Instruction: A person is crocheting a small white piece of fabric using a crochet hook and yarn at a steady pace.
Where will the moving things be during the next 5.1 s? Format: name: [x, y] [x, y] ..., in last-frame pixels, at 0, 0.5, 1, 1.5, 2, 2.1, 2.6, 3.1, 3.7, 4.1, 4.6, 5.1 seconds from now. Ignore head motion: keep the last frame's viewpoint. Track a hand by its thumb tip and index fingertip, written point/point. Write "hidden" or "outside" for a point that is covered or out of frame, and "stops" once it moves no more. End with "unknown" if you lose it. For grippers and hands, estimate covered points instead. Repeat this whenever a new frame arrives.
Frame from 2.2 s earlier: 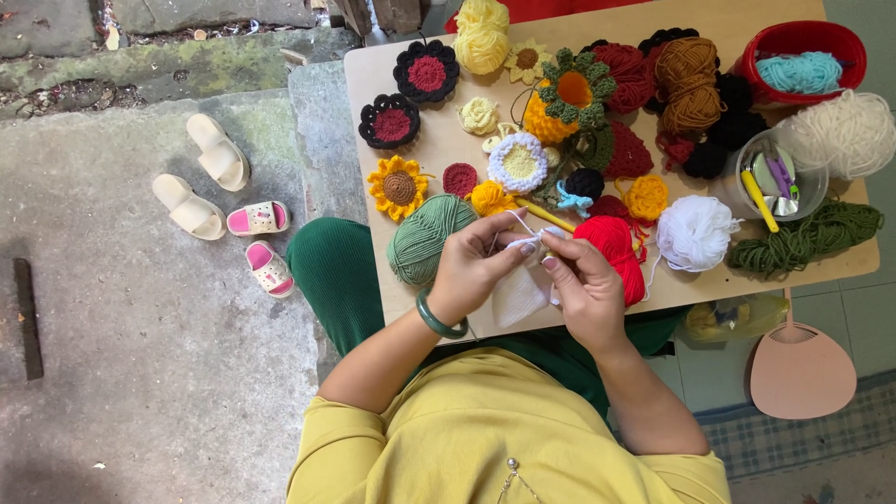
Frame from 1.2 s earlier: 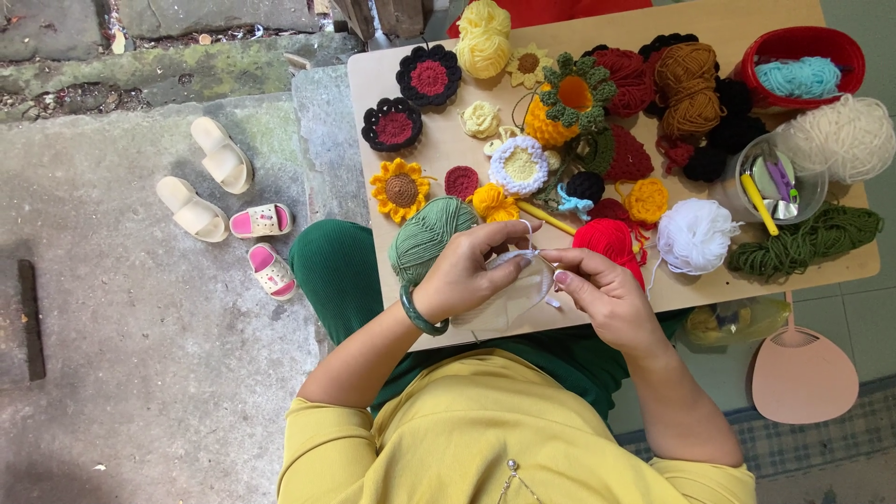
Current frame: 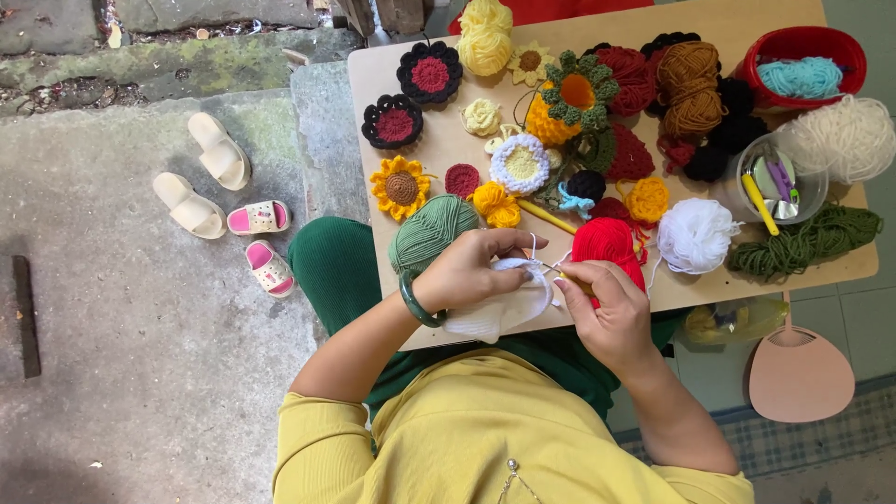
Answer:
white crocheted piece: [500, 304] [496, 304] [489, 311] [490, 314] [509, 298] [521, 297] [548, 280] [539, 280] [459, 313] [471, 310] [479, 303] [502, 305]
yellow-handled crochet hook: [564, 277] [572, 278] [572, 288] [572, 288] [572, 283] [565, 298] [550, 266] [532, 265] [439, 317] [453, 315] [472, 306] [494, 304]
orange stitch marker: hidden hidden hidden hidden hidden hidden hidden hidden [523, 252] [519, 253] [523, 253] [515, 272]
left hand: [529, 279]/[540, 246] [528, 277]/[546, 245] [524, 291]/[548, 266] [526, 290]/[548, 270] [537, 267]/[543, 256] [541, 260]/[543, 250] [541, 259]/[549, 250] [533, 259]/[528, 250] [434, 293]/[434, 279] [449, 294]/[453, 282] [480, 284]/[478, 271] [507, 281]/[508, 269]
right hand: [557, 281]/[560, 266] [572, 282]/[570, 273] [576, 293]/[571, 290] [576, 293]/[572, 288] [579, 295]/[572, 268] [560, 300]/[558, 269] [545, 270]/[558, 264] [524, 275]/[533, 268] [537, 271]/[534, 261] [519, 257]/[530, 250] [532, 259]/[538, 257] [521, 277]/[525, 275]

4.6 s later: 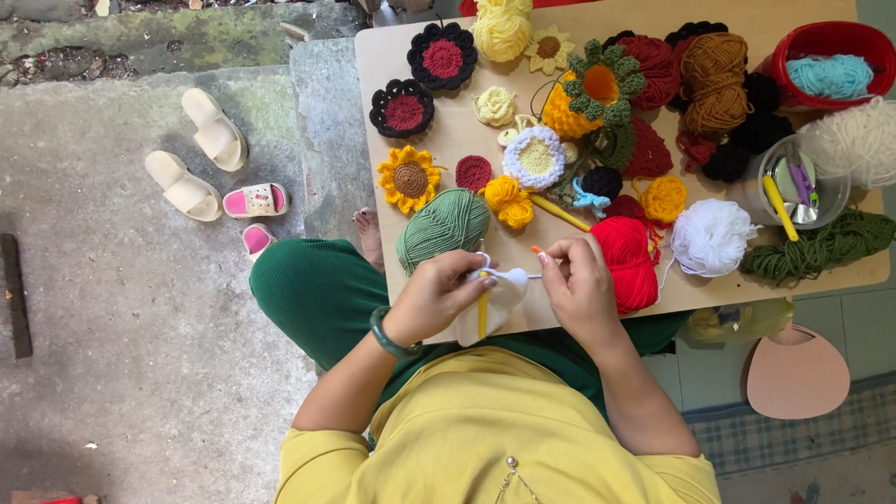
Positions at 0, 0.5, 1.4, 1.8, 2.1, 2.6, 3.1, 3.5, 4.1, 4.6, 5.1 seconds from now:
white crocheted piece: [490, 302] [514, 305] [509, 320] [506, 306] [513, 303] [525, 305] [522, 297] [523, 296] [523, 295] [522, 293] [520, 304]
yellow-handled crochet hook: [483, 305] [506, 303] [504, 311] [499, 302] [510, 300] [521, 301] [524, 291] [527, 291] [526, 290] [523, 290] [519, 301]
orange stitch marker: [536, 251] [528, 271] [529, 273] [528, 269] [538, 269] [538, 264] [535, 260] [536, 260] [535, 257] [535, 252] [537, 272]
left hand: [492, 283]/[490, 269] [520, 281]/[521, 268] [522, 277]/[523, 274] [523, 275]/[524, 268] [528, 275]/[529, 264] [525, 271]/[522, 256] [533, 274]/[525, 260] [534, 274]/[526, 263] [533, 273]/[527, 262] [528, 273]/[522, 263] [533, 281]/[529, 266]
right hand: [544, 257]/[551, 255] [534, 277]/[538, 274] [538, 279]/[533, 283] [534, 276]/[539, 264] [546, 274]/[542, 270] [541, 272]/[540, 268] [539, 267]/[536, 263] [536, 266]/[534, 264] [536, 263]/[533, 263] [533, 261]/[531, 275] [545, 266]/[541, 269]

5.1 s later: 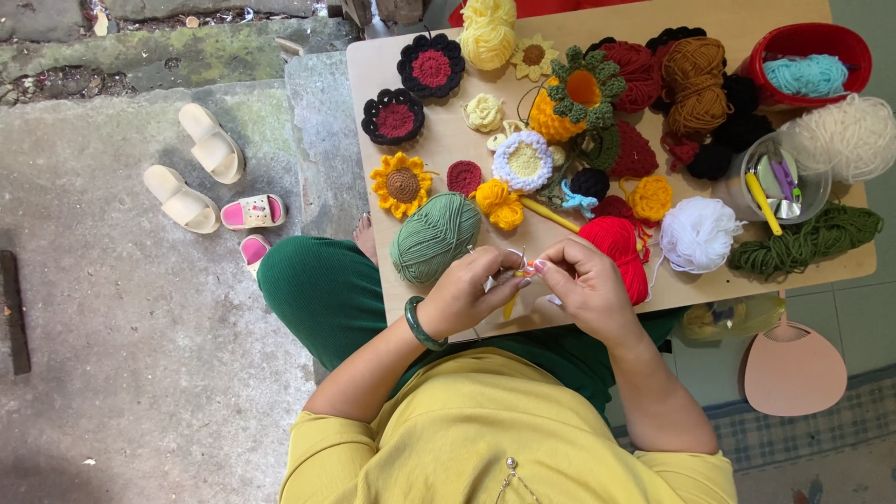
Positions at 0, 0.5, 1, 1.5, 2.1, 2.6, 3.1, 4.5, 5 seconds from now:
white crocheted piece: [512, 304] [514, 305] [516, 305] [519, 297] [514, 284] [515, 303] [508, 310] [508, 321] [507, 317]
yellow-handled crochet hook: [511, 301] [516, 286] [520, 286] [512, 293] [548, 268] [561, 270] [549, 268] [567, 290] [563, 291]
orange stitch marker: [528, 272] [531, 274] [534, 271] [534, 255] [531, 246] [541, 248] [533, 250] [543, 279] [543, 277]
left hand: [524, 281]/[519, 266] [524, 280]/[526, 269] [529, 280]/[532, 267] [526, 268]/[521, 255] [527, 268]/[526, 244] [514, 268]/[526, 222] [511, 262]/[519, 221] [525, 282]/[540, 234] [523, 281]/[535, 241]
right hand: [535, 266]/[531, 269] [535, 261]/[533, 272] [542, 261]/[539, 272] [550, 253]/[544, 260] [542, 272]/[550, 244] [540, 273]/[537, 268] [555, 274]/[550, 249] [568, 302]/[541, 278] [582, 303]/[543, 284]

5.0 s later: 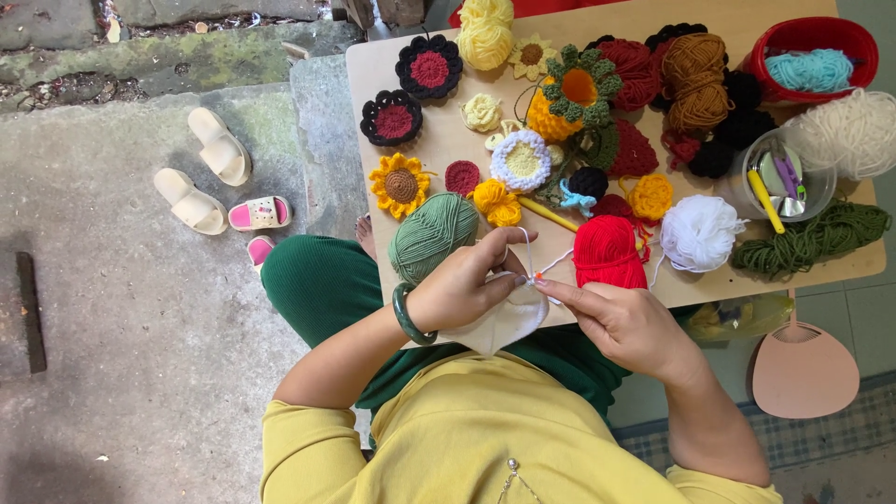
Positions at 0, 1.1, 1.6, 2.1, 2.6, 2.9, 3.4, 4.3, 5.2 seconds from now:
white crocheted piece: [503, 318] [516, 291] [509, 292] [515, 302] [503, 305] [498, 313] [483, 316] [507, 320] [512, 294]
yellow-handled crochet hook: [560, 291] [558, 269] [563, 272] [556, 280] [564, 279] [572, 287] [567, 287] [570, 293] [566, 273]
orange stitch marker: [539, 277] [549, 241] [542, 249] [552, 271] [549, 273] [545, 279] [537, 289] [553, 279] [546, 249]
left hand: [519, 282]/[531, 242] [528, 263]/[517, 197] [513, 255]/[523, 210] [530, 268]/[550, 232] [534, 280]/[547, 227] [522, 289]/[543, 240] [515, 292]/[544, 253] [534, 294]/[554, 254] [533, 265]/[545, 234]
right hand: [579, 304]/[540, 284] [552, 277]/[540, 251] [568, 287]/[540, 260] [561, 284]/[542, 248] [561, 290]/[555, 252] [566, 295]/[570, 269] [574, 300]/[570, 289] [579, 296]/[554, 262] [577, 290]/[550, 262]

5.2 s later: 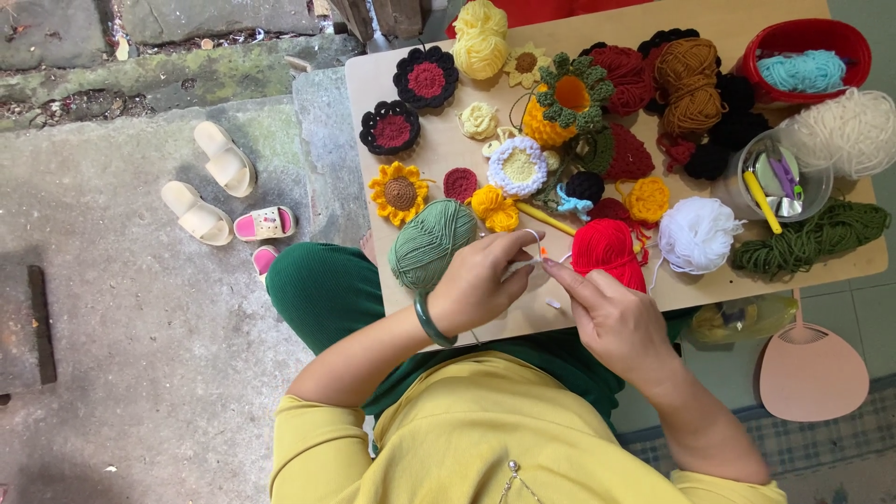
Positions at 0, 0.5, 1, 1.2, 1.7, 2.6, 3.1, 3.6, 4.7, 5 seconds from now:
white crocheted piece: [510, 297] [522, 291] [519, 302] [518, 303] [513, 301] [488, 321] [517, 313] [514, 319] [518, 291] [510, 293]
yellow-handled crochet hook: [563, 276] [558, 266] [567, 281] [567, 286] [563, 278] [583, 306] [572, 287] [569, 286] [562, 271] [561, 271]
orange stitch marker: [543, 252] [544, 237] [550, 264] [553, 275] [548, 285] [539, 302] [556, 279] [556, 287] [548, 250] [548, 254]
left hand: [530, 268]/[541, 237] [538, 266]/[540, 222] [526, 264]/[537, 239] [527, 270]/[542, 245] [543, 269]/[550, 229] [517, 297]/[545, 278] [532, 291]/[552, 261] [532, 278]/[548, 255] [533, 265]/[536, 232] [524, 259]/[533, 241]
right hand: [574, 293]/[547, 265] [555, 276]/[543, 250] [580, 291]/[551, 269] [573, 286]/[551, 259] [558, 285]/[548, 251] [590, 311]/[573, 302] [580, 289]/[554, 267] [585, 295]/[548, 278] [567, 282]/[546, 258] [581, 290]/[546, 261]

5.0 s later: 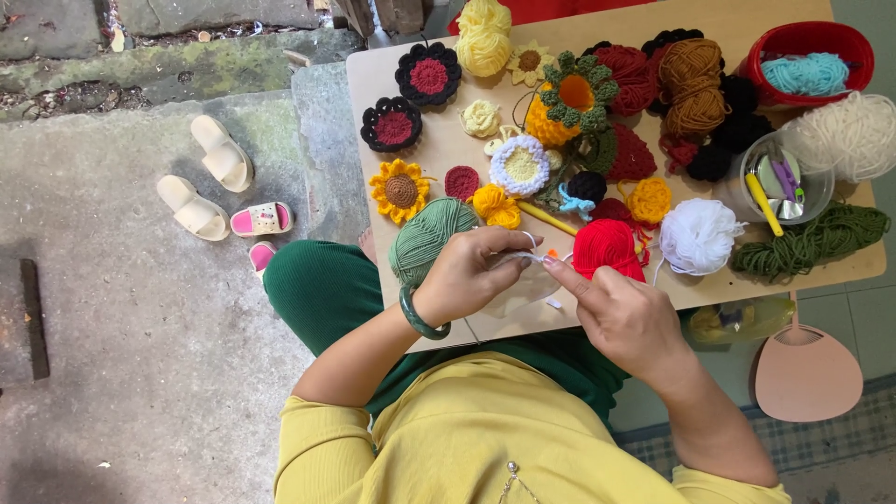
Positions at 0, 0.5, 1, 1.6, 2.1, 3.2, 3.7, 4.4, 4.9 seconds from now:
white crocheted piece: [512, 294] [522, 290] [515, 305] [484, 313] [502, 315] [513, 296] [532, 243] [523, 279] [538, 269]
yellow-handled crochet hook: [564, 272] [571, 281] [577, 277] [571, 288] [573, 300] [565, 285] [559, 260] [563, 266] [568, 272]
orange stitch marker: [552, 255] [555, 261] [559, 266] [536, 295] [549, 295] hidden [554, 216] [558, 247] hidden
left hand: [527, 260]/[536, 242] [542, 268]/[553, 245] [543, 271]/[552, 236] [521, 296]/[548, 264] [532, 299]/[561, 263] [531, 274]/[544, 241] [534, 246]/[528, 219] [525, 253]/[535, 225] [547, 263]/[555, 238]
right hand: [584, 291]/[550, 262] [577, 282]/[557, 250] [575, 288]/[571, 252] [580, 297]/[575, 287] [579, 304]/[553, 276] [585, 299]/[546, 268] [559, 264]/[543, 233] [583, 287]/[551, 259] [574, 272]/[557, 234]

